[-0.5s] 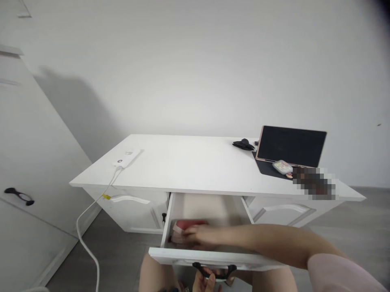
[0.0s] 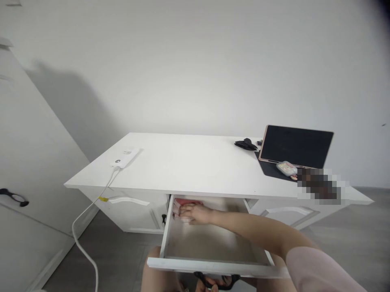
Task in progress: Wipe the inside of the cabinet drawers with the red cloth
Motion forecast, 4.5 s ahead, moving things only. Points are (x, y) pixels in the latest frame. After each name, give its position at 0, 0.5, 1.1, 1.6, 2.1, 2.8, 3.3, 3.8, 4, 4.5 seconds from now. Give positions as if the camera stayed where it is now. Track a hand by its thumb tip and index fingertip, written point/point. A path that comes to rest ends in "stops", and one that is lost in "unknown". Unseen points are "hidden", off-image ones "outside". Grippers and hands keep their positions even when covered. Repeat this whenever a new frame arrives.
red patterned cloth: (186, 208) (188, 201) (210, 229) (221, 241) (236, 257) (259, 224) (198, 211) (186, 211) (215, 212) (236, 229)
white drawer with black handle: hidden hidden outside (219, 286) (218, 280) (214, 223) (211, 217) (212, 218) stops
right hand: (190, 226)/(179, 218) (195, 210)/(183, 207) (223, 243)/(208, 234) unknown

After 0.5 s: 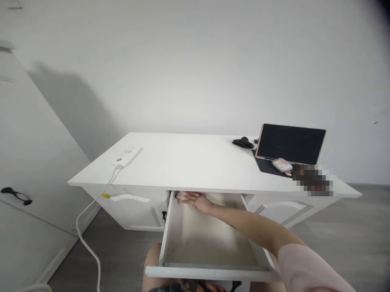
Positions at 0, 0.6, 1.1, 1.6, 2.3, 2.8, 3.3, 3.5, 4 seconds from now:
red patterned cloth: (188, 197) (208, 223) (219, 234) (233, 248) (254, 217) (197, 206) (186, 206) (213, 207) (233, 223)
white drawer with black handle: hidden (218, 280) (217, 274) (216, 269) (212, 217) (210, 211) (210, 212) stops
right hand: (194, 206)/(183, 204) (221, 236)/(207, 228) unknown

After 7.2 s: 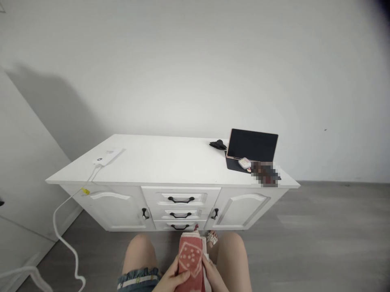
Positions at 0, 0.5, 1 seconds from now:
red patterned cloth: (192, 261) (206, 254) (218, 247)
left hand: (188, 268)/(191, 252) (182, 226)/(183, 227) (179, 213)/(178, 214)

